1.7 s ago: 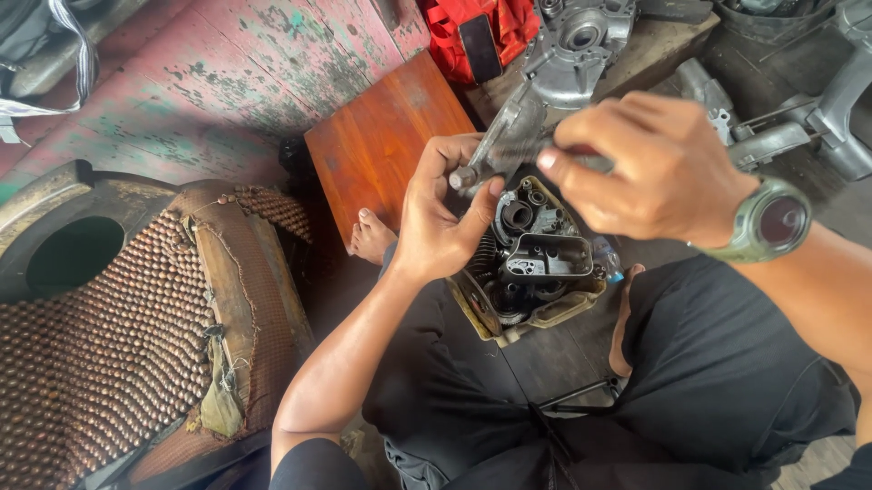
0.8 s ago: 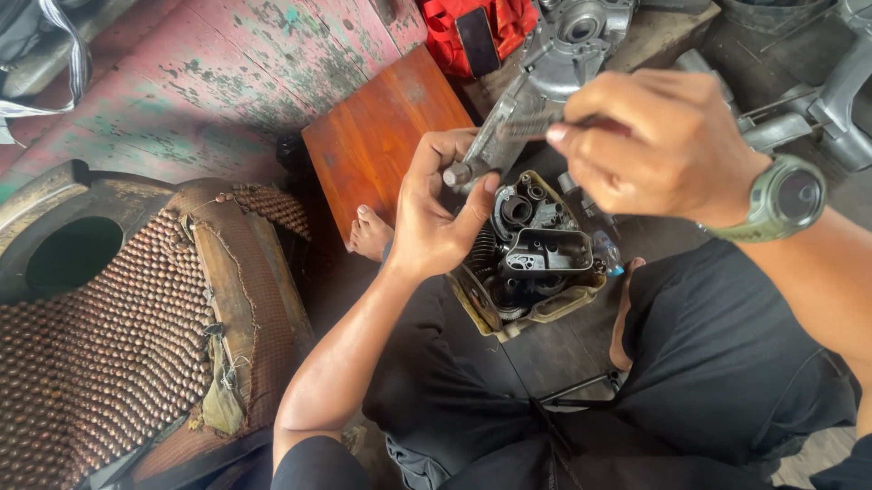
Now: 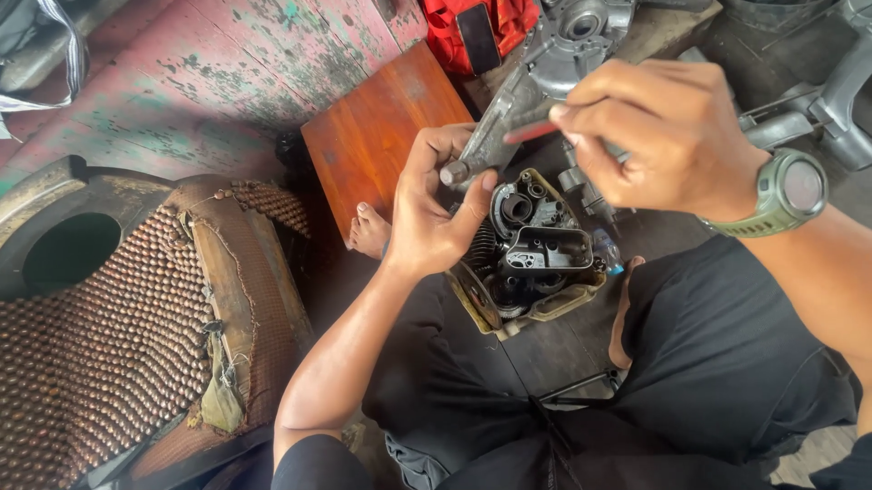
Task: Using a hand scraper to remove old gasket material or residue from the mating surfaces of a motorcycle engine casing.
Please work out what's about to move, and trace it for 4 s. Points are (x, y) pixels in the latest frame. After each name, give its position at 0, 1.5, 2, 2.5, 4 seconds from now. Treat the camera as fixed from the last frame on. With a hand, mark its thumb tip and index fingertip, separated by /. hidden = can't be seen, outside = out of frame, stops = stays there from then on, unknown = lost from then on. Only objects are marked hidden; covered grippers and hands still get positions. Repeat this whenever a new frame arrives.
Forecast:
round grey metal engine cover: (496, 128) (502, 127) (497, 140) (503, 146) (508, 146)
red-handled wire brush: (542, 129) (524, 146) (595, 74) (543, 112) (571, 92)
left hand: (491, 182)/(476, 147) (493, 184)/(477, 146) (460, 183)/(451, 158) (498, 188)/(475, 173) (492, 195)/(469, 183)
right hand: (573, 115)/(574, 125) (564, 130)/(543, 132) (594, 80)/(598, 63) (565, 86)/(545, 95) (597, 73)/(579, 78)

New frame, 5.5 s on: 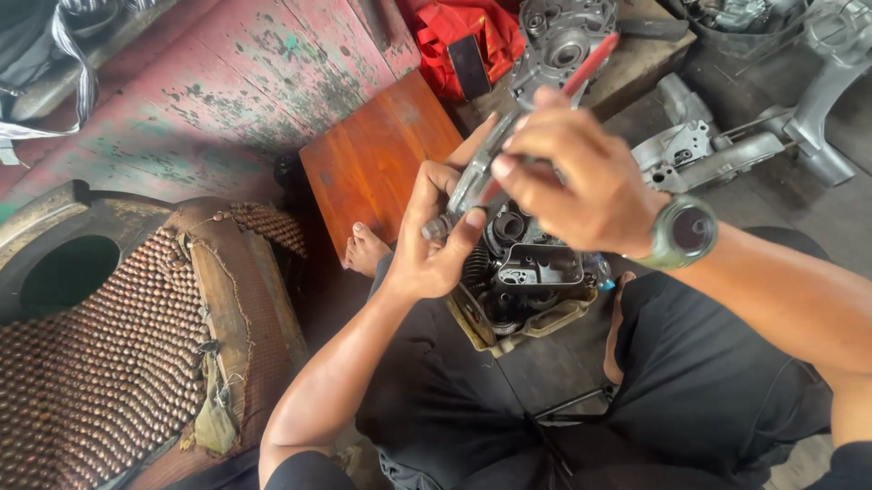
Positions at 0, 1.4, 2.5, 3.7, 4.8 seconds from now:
round grey metal engine cover: (478, 173) (475, 178) (471, 185) (481, 171) (464, 155)
red-handled wire brush: (561, 98) (513, 138) (500, 169) (588, 81) (484, 177)
left hand: (485, 216)/(461, 204) (477, 217)/(438, 207) (475, 221)/(440, 210) (447, 210)/(426, 197) (384, 146)/(433, 124)
right hand: (499, 166)/(506, 151) (524, 115)/(516, 125) (510, 156)/(503, 160) (595, 65)/(592, 67) (510, 163)/(488, 163)

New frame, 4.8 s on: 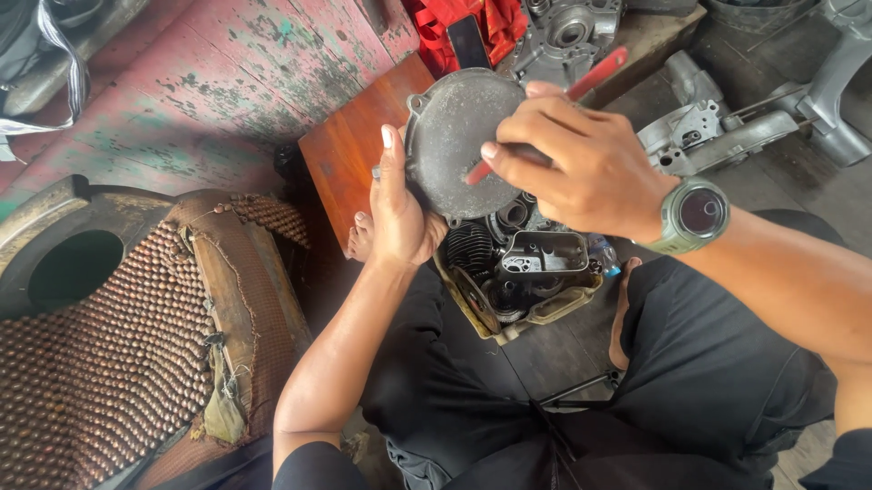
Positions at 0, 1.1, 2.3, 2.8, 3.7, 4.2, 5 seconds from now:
round grey metal engine cover: (466, 143) (470, 148) (498, 157) (507, 169) (513, 169) (511, 180) (506, 172)
red-handled wire brush: (488, 166) (482, 179) (516, 112) (498, 142) (515, 138) (504, 167) (509, 144)
left hand: (383, 133)/(435, 111) (416, 140)/(460, 129) (511, 206)/(493, 116) (502, 201)/(481, 120) (504, 210)/(492, 129) stops
right hand: (514, 152)/(491, 151) (504, 158)/(490, 165) (536, 106)/(531, 106) (527, 121)/(510, 128) (540, 103)/(519, 129) (535, 142)/(514, 150) (529, 118)/(518, 130)

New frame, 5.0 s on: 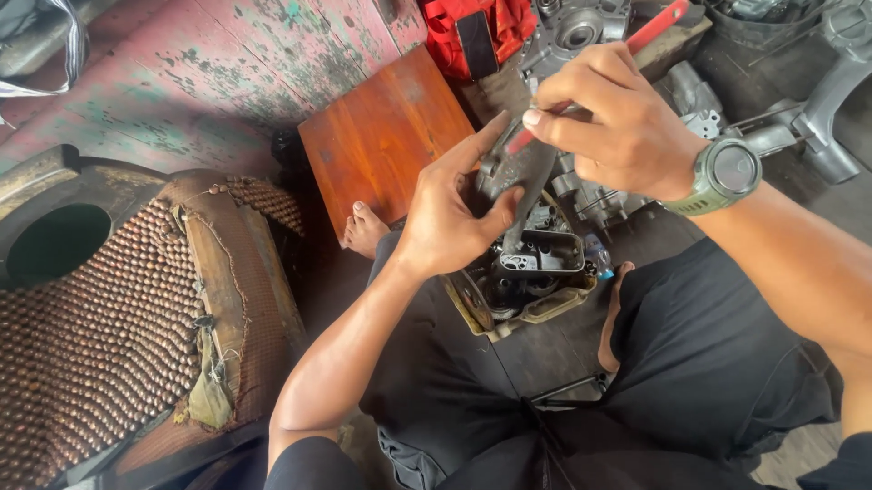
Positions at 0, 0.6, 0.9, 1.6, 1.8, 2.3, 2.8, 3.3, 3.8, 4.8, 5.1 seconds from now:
round grey metal engine cover: (518, 166) (515, 153) (517, 148) (526, 145) (520, 148) (511, 124) (510, 128) (511, 125) (521, 128) (509, 121) (499, 117)
red-handled wire brush: (523, 137) (561, 103) (563, 114) (608, 81) (587, 102) (632, 49) (516, 160) (551, 119) (532, 143) (568, 76) (553, 82)
left hand: (512, 202)/(503, 119) (507, 202)/(494, 111) (513, 199)/(495, 103) (515, 194)/(496, 103) (519, 191)/(496, 106) (502, 153)/(467, 90) (518, 167)/(487, 100) (517, 174)/(489, 100) (523, 174)/(503, 103) (513, 158)/(495, 129) (503, 160)/(486, 134)
right hand: (545, 112)/(534, 124) (581, 76)/(574, 90) (544, 119)/(541, 133) (580, 108)/(564, 98) (557, 125)/(547, 124) (628, 54)/(630, 33) (534, 156)/(526, 146) (537, 130)/(531, 132) (533, 144)/(537, 156) (572, 72)/(579, 75) (557, 83)/(576, 91)

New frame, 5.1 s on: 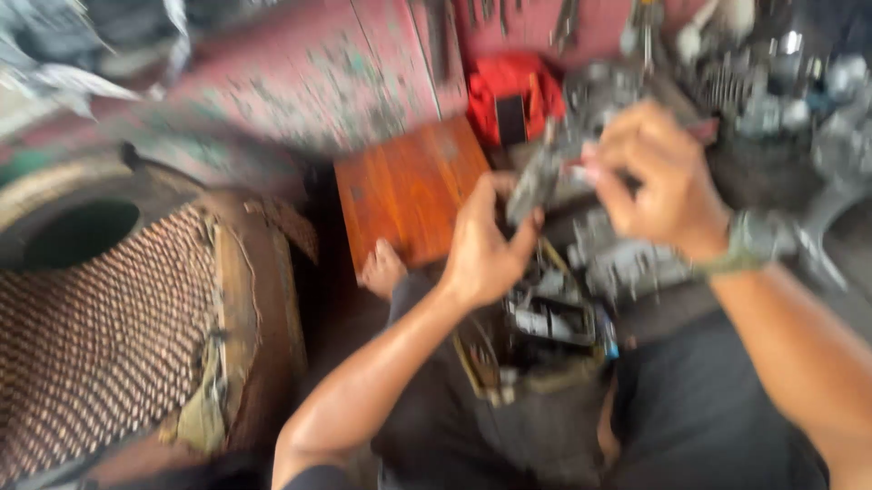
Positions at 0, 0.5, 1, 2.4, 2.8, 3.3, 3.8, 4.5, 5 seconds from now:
round grey metal engine cover: (534, 182) (535, 198) (533, 195) (535, 195) (539, 203) (536, 202) (536, 193) (528, 208) (530, 208)
red-handled wire brush: (583, 162) (591, 168) (554, 205) (566, 196) (570, 196) (589, 159) (566, 210) (566, 186) (546, 212)
left hand: (532, 217)/(521, 194) (542, 223)/(524, 200) (549, 222)/(524, 199) (550, 227)/(525, 211) (551, 227)/(528, 220) (548, 237)/(522, 222) (546, 235)/(527, 214) (545, 232)/(521, 220) (545, 236)/(522, 220)
right hand: (586, 163)/(601, 171) (591, 172)/(593, 163) (560, 203)/(562, 197) (576, 198)/(580, 194) (574, 194)/(579, 185) (595, 165)/(607, 169) (567, 212)/(578, 215) (572, 183)/(581, 188) (551, 204)/(566, 213)

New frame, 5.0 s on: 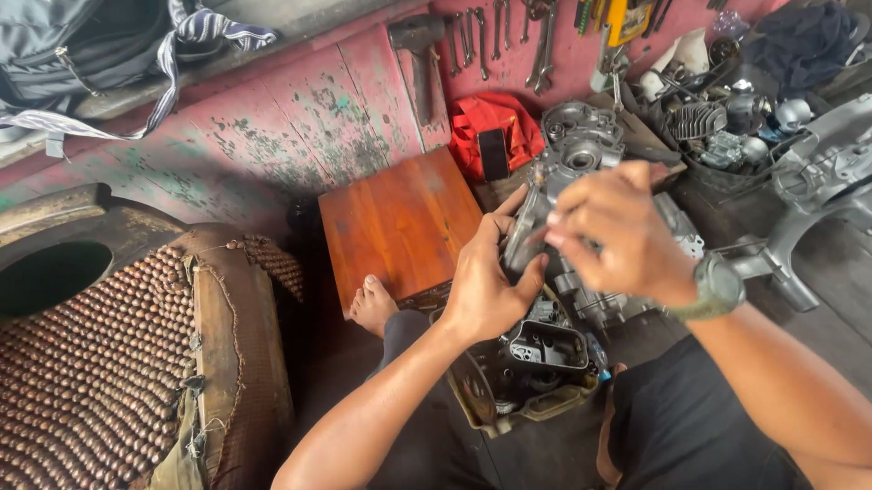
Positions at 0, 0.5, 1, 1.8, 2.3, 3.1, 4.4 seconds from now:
red-handled wire brush: (544, 234) (535, 246) (579, 185) (549, 227) (559, 225) (575, 189) (573, 190)
right hand: (548, 226)/(563, 234) (539, 242)/(548, 250) (585, 183)/(591, 180) (556, 221)/(569, 230) (570, 225)/(578, 228) (586, 188)/(592, 189) (580, 187)/(592, 190)

